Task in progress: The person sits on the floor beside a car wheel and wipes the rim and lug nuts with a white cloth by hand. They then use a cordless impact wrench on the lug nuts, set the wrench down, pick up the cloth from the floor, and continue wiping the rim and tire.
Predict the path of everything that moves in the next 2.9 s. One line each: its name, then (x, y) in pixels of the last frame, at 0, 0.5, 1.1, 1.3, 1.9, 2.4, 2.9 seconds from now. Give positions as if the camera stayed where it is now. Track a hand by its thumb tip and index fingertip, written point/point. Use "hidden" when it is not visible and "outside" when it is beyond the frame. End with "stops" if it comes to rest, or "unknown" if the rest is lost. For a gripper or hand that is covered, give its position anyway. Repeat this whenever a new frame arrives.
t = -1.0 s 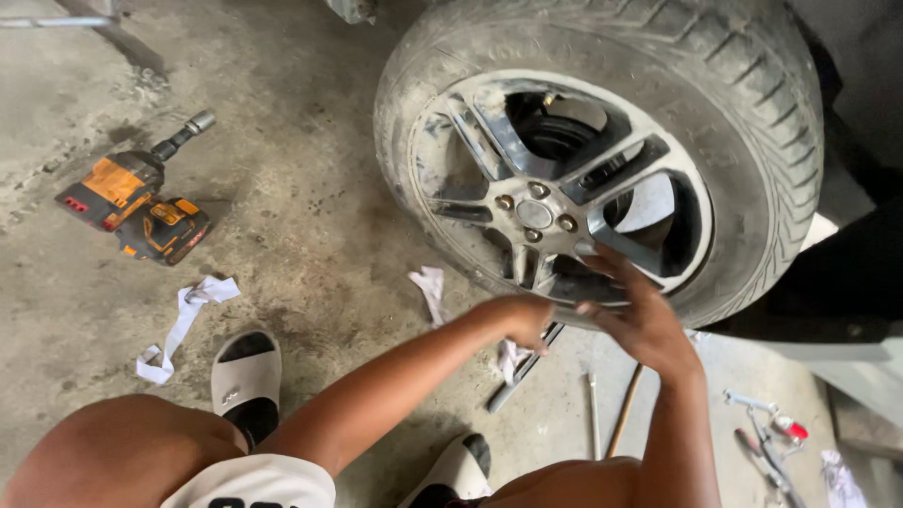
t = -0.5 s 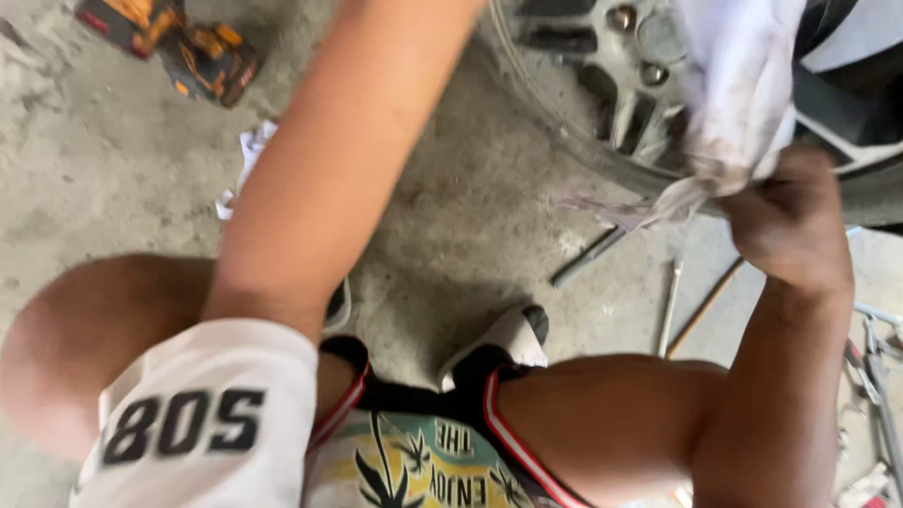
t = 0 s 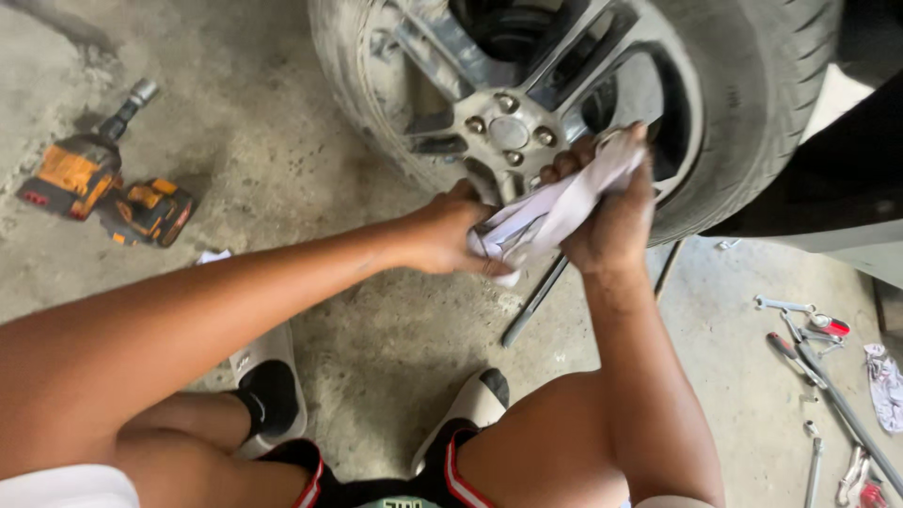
stained white cloth: (557, 207) (533, 241) (621, 229) (534, 199) (518, 225) (515, 218) (726, 74)
left hand: (504, 269)/(503, 211) (494, 302)/(524, 266) (446, 252)/(436, 240) (433, 190)/(434, 182) (547, 189)/(554, 153) (511, 223)/(510, 245) (391, 9)/outside
right hand: (649, 134)/(599, 148) (613, 170)/(575, 190) (801, 184)/(760, 177) (691, 212)/(670, 202) (560, 218)/(609, 160) (527, 223)/(533, 197) (733, 76)/(824, 23)

